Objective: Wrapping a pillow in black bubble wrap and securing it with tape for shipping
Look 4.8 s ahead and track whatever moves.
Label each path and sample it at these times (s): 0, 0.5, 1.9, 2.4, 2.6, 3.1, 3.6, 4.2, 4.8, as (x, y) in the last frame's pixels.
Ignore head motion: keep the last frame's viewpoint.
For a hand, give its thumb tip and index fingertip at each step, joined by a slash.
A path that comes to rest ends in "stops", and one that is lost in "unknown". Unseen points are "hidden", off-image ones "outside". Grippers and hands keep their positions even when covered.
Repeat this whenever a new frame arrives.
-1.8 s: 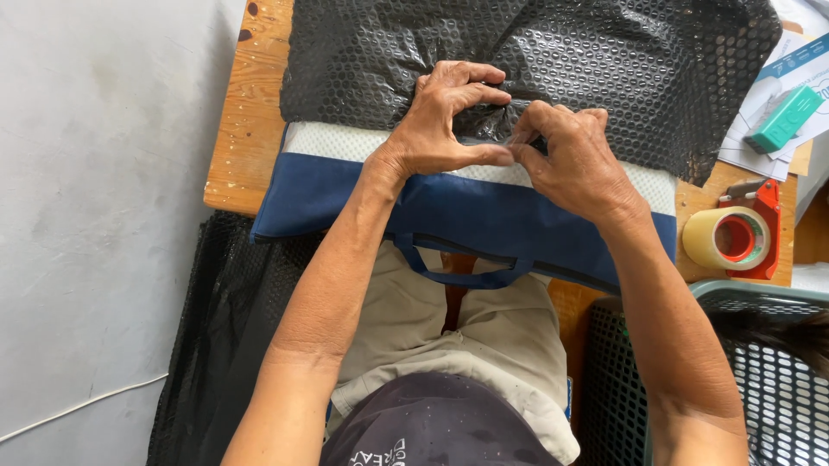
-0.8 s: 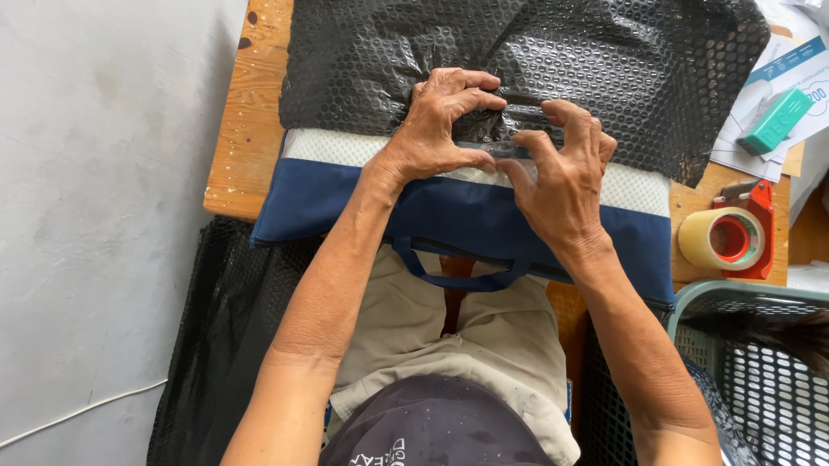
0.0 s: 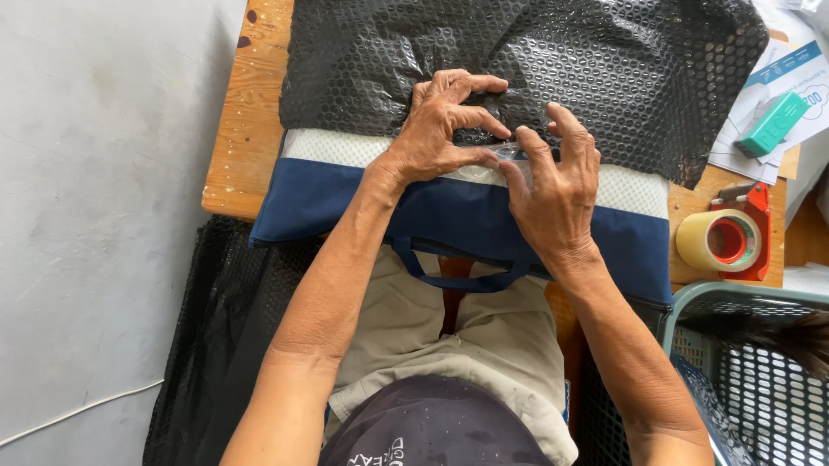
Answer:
black bubble wrap sheet: (516, 67) (517, 67) (515, 68) (518, 71) (518, 71) (517, 73) (518, 75) (521, 84) (521, 84)
clear tape strip: (505, 154) (505, 148) (502, 145) (492, 154) (486, 151) (493, 156) stops
left hand: (501, 170)/(506, 142) (506, 158)/(507, 129) (495, 114)/(505, 88) (497, 109)/(504, 91) (495, 110)/(504, 90) (495, 106)/(507, 95) (495, 109)/(508, 95) (484, 136)/(511, 104) (488, 130)/(483, 75)
right hand: (507, 160)/(523, 127) (496, 157)/(562, 99) (537, 110)/(574, 70) (506, 115)/(570, 72) (488, 151)/(567, 74) (493, 125)/(573, 69) (455, 186)/(538, 90) (468, 191)/(553, 134) (489, 136)/(545, 97)

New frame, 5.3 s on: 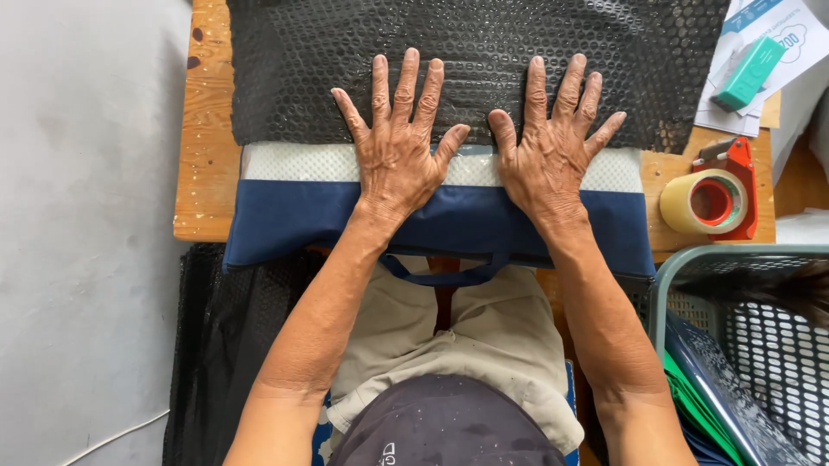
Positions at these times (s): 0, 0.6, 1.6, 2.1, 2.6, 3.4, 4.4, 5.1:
pillow in navy carry bag: (447, 197) (441, 188) (380, 175) (383, 167) stops
black bubble wrap sheet: (469, 70) (453, 64) (394, 59) (388, 59) (393, 56) stops
red tape dispenser with tape roll: (714, 195) (714, 195) (714, 195) (707, 206) (705, 207) (646, 228) (631, 237) (619, 238)
left hand: (468, 128)/(438, 68) (403, 110)/(364, 54) (502, 113)/(501, 66) (550, 161)/(544, 139) (571, 143)/(556, 140) (614, 199)/(611, 175) (590, 179)/(574, 145) (575, 171)/(566, 137)
right hand: (494, 115)/(538, 64) (624, 129)/(645, 112) (545, 135)/(569, 122) (710, 183)/(749, 172) (717, 223)/(747, 179) (658, 246)/(677, 209) (656, 259)/(652, 218) (648, 260)/(638, 220)

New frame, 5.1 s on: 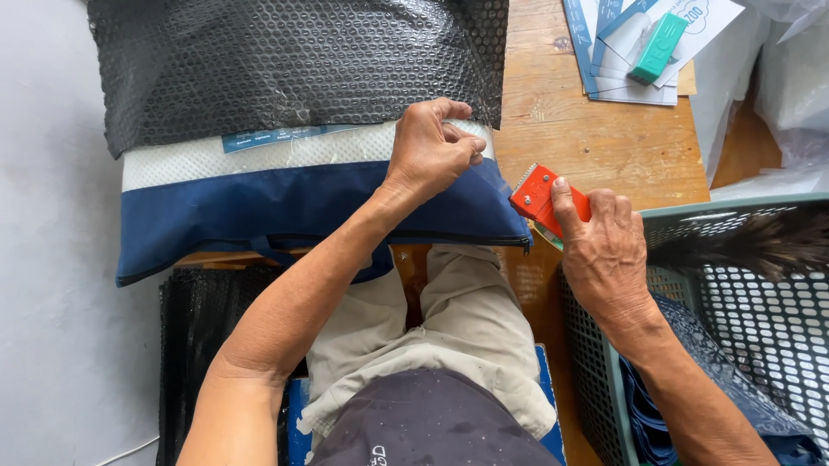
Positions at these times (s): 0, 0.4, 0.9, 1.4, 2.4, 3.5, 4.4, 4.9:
red tape dispenser with tape roll: (547, 203) (539, 204) (569, 171) (574, 119) (662, 152) stops
clear tape strip: (499, 171) (494, 173) hidden hidden (505, 161) (537, 147) (494, 119) (492, 122)
left hand: (475, 142)/(466, 111) (470, 142)/(463, 103) (549, 152)/(561, 91) (630, 137)/(661, 83) (485, 116)/(497, 102) (488, 114)/(482, 114) (477, 115)/(506, 59) (478, 113)/(504, 64)
right hand: (582, 221)/(556, 181) (572, 224)/(549, 186) (568, 189)/(563, 157) (578, 137)/(614, 97) (577, 164)/(602, 137) (549, 141)/(563, 128) (515, 117)/(521, 109) (506, 124)/(513, 117)

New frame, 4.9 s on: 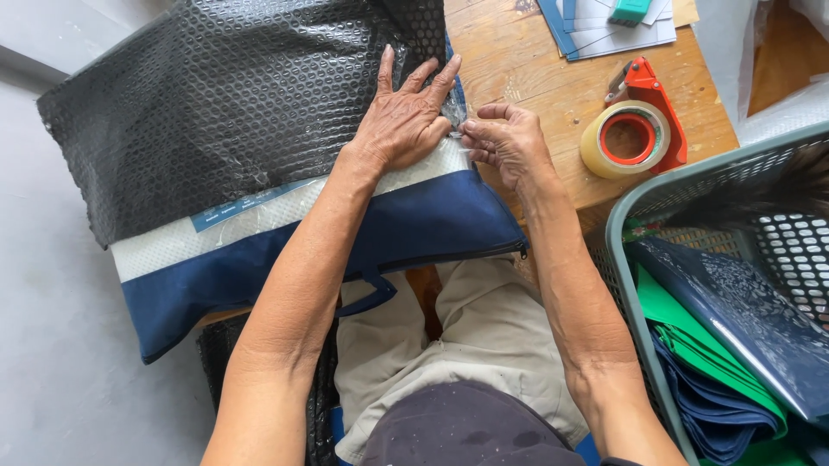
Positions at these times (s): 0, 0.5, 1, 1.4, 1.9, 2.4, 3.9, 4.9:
right hand: (469, 122)/(479, 109) (456, 129)/(479, 113) (450, 135)/(490, 104) (432, 162)/(442, 111) (439, 146)/(452, 125) (456, 111)/(459, 107) (459, 133)/(459, 123) (456, 141)/(467, 129)

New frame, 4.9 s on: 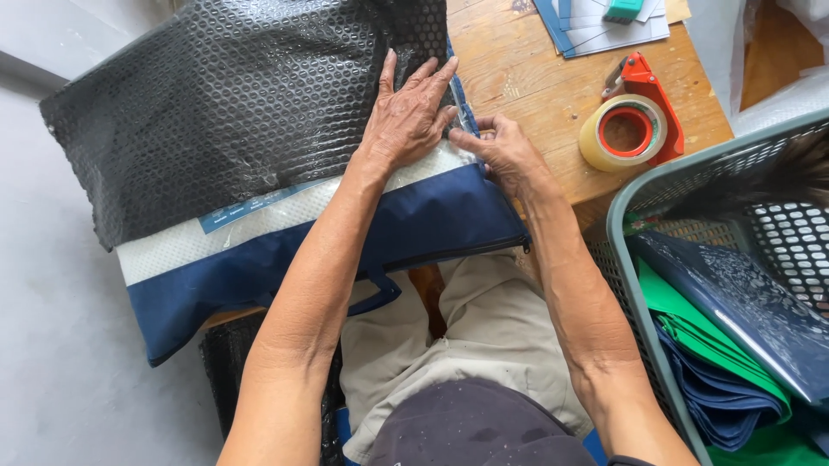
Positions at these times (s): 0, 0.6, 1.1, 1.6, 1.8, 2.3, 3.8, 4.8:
clear tape strip: (461, 127) (466, 132) (469, 130) (466, 131) (467, 135) (471, 142) (472, 141) (448, 135)
left hand: (449, 109)/(451, 60) (456, 140)/(458, 66) (456, 138)/(460, 67) (453, 137)/(459, 70) (454, 146)/(461, 75) (479, 166)/(453, 95) (466, 159)/(450, 94) (427, 141)/(427, 103)
right hand: (457, 138)/(467, 126) (478, 147)/(472, 134) (470, 149)/(468, 151) (461, 158)/(470, 152) (474, 163)/(473, 150) (474, 123)/(475, 127) (486, 161)/(491, 144) (425, 196)/(447, 138)

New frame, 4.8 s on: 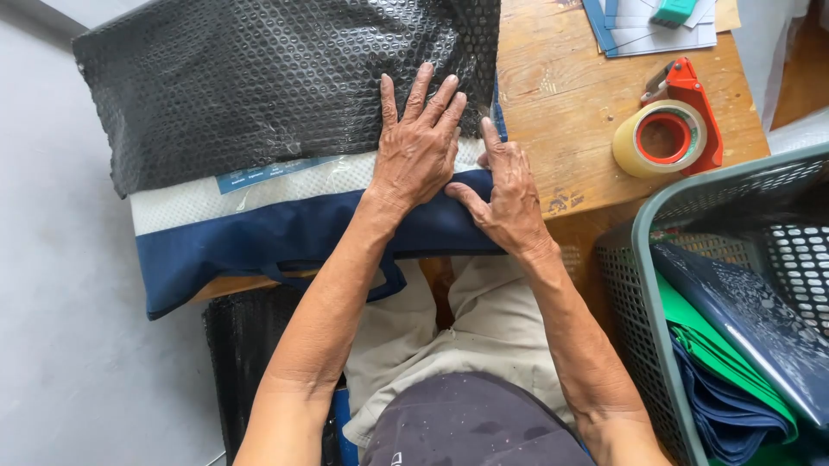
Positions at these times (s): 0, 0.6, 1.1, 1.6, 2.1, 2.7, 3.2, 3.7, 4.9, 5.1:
pillow in navy carry bag: (317, 194) (309, 200) (328, 193) (377, 172) (364, 168) (353, 172) (351, 164) (305, 183) (328, 191) (340, 182)
black bubble wrap sheet: (291, 80) (283, 81) (292, 81) (325, 51) (331, 30) (323, 33) (298, 29) (280, 46) (304, 51) (300, 58)
left hand: (457, 132)/(461, 94) (408, 131)/(400, 87) (186, 194)/(155, 191) (219, 166)/(123, 153) (261, 135)/(218, 95) (267, 139)/(225, 101) (264, 137)/(220, 98) (184, 191)/(213, 190) (219, 203)/(223, 215) (224, 203)/(229, 217)
right hand: (449, 188)/(479, 130) (455, 190)/(490, 168) (471, 181)/(501, 130) outside/(589, 5) outside outside outside (406, 21)/outside outside (385, 46)/outside

